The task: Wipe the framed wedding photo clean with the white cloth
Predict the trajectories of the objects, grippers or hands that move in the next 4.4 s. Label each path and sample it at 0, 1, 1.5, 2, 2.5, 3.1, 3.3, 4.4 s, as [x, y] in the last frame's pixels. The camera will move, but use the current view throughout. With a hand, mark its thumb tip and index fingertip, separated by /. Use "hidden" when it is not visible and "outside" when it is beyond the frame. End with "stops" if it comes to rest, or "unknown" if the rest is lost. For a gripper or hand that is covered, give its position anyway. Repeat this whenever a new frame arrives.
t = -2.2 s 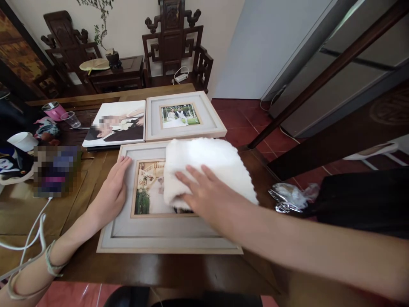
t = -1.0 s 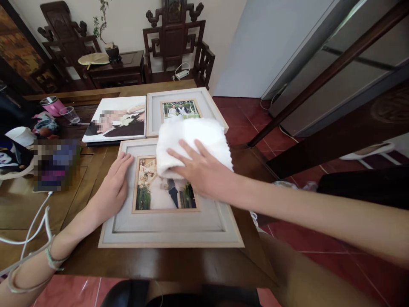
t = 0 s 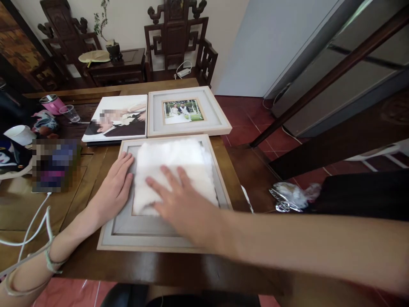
white fluffy cloth: [176, 177] [162, 204] [163, 216] [211, 223] [239, 213] [239, 153] [265, 221] [168, 151]
left hand: [132, 175]/[137, 158] [130, 179]/[129, 150] [132, 172]/[133, 152] [130, 174]/[137, 157] [131, 175]/[138, 161] [133, 176]/[140, 163] [134, 176]/[140, 163] [133, 176]/[135, 156]
right hand: [164, 215]/[150, 204] [144, 248]/[141, 235] [145, 270]/[142, 254] [176, 272]/[180, 271] [208, 274]/[210, 270] [226, 183]/[214, 187] [220, 257]/[221, 260] [159, 173]/[155, 174]

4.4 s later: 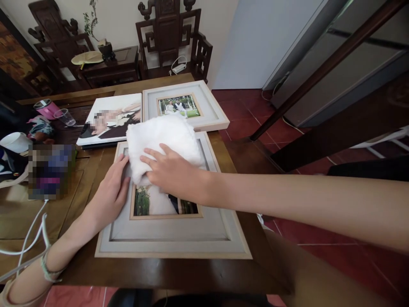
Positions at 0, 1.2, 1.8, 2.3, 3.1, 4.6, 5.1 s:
white fluffy cloth: [164, 151] [224, 164] [207, 151] [200, 220] [181, 204] [175, 197] [183, 205]
right hand: [156, 174]/[153, 175] [205, 197]/[194, 192] [202, 182]/[183, 177] [185, 268]/[170, 255] [185, 247]/[160, 238] [165, 242]/[158, 234] [170, 249]/[166, 244]

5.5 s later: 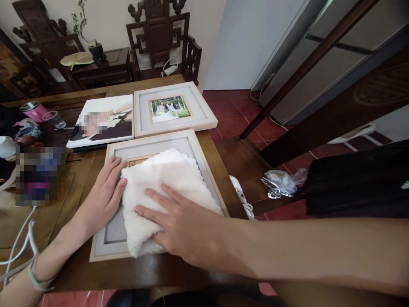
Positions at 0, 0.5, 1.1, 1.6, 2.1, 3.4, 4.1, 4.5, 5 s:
white fluffy cloth: [167, 200] [182, 223] [189, 229] [189, 180] [196, 188] hidden hidden [214, 174] [221, 193]
right hand: [160, 239]/[155, 235] [170, 274]/[170, 272] [166, 283]/[158, 265] [177, 224]/[169, 219] [189, 229]/[174, 222] unknown

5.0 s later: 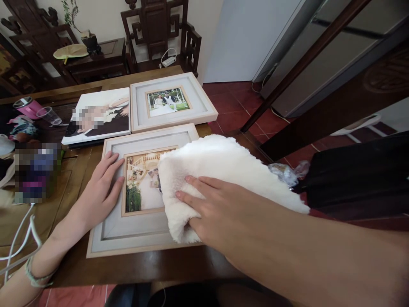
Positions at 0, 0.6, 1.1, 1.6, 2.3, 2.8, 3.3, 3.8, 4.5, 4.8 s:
white fluffy cloth: [220, 188] [211, 176] [222, 201] [241, 213] [209, 177] [195, 169] [195, 200] [189, 178] stops
right hand: [201, 227]/[199, 233] [192, 217]/[187, 213] [204, 249]/[199, 246] [197, 258]/[200, 257] [198, 222]/[187, 216] [189, 204]/[171, 197] [193, 255]/[177, 241] [187, 218]/[173, 209] [182, 212]/[174, 207] [185, 214]/[172, 206]

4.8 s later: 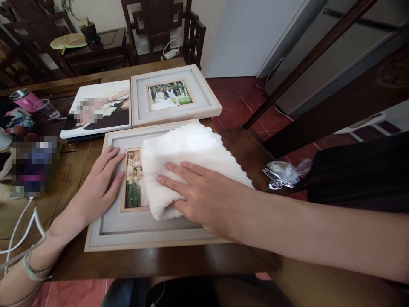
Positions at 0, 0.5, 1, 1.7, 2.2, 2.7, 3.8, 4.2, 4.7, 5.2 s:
white fluffy cloth: [190, 171] [191, 167] [195, 190] [189, 226] [181, 153] [161, 119] [142, 163] [205, 199] [144, 129] [225, 154]
left hand: [124, 174]/[128, 154] [123, 173]/[128, 155] [124, 174]/[128, 155] [125, 174]/[128, 154] [123, 174]/[126, 155] [123, 174]/[127, 155] [100, 167]/[93, 138] [122, 172]/[123, 155] [120, 172]/[126, 155] [121, 170]/[122, 152]
right hand: [185, 210]/[173, 202] [186, 208]/[173, 200] [181, 231]/[173, 225] [174, 272]/[169, 264] [186, 185]/[156, 182] [168, 168]/[133, 165] [138, 196]/[122, 198] [181, 241]/[170, 242] [145, 155]/[130, 157] [212, 196]/[189, 189]

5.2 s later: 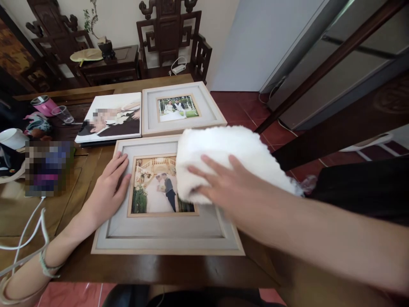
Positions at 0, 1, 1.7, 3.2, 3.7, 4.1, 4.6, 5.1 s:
white fluffy cloth: [231, 166] [219, 236] [210, 184] [195, 142] [194, 225] [192, 164] [187, 189] [191, 173]
right hand: [218, 206]/[195, 198] [198, 282]/[183, 273] [195, 230]/[176, 218] [198, 168]/[173, 162] [184, 274]/[167, 263] [196, 200]/[169, 193] [196, 224]/[165, 218] [196, 211]/[172, 203]

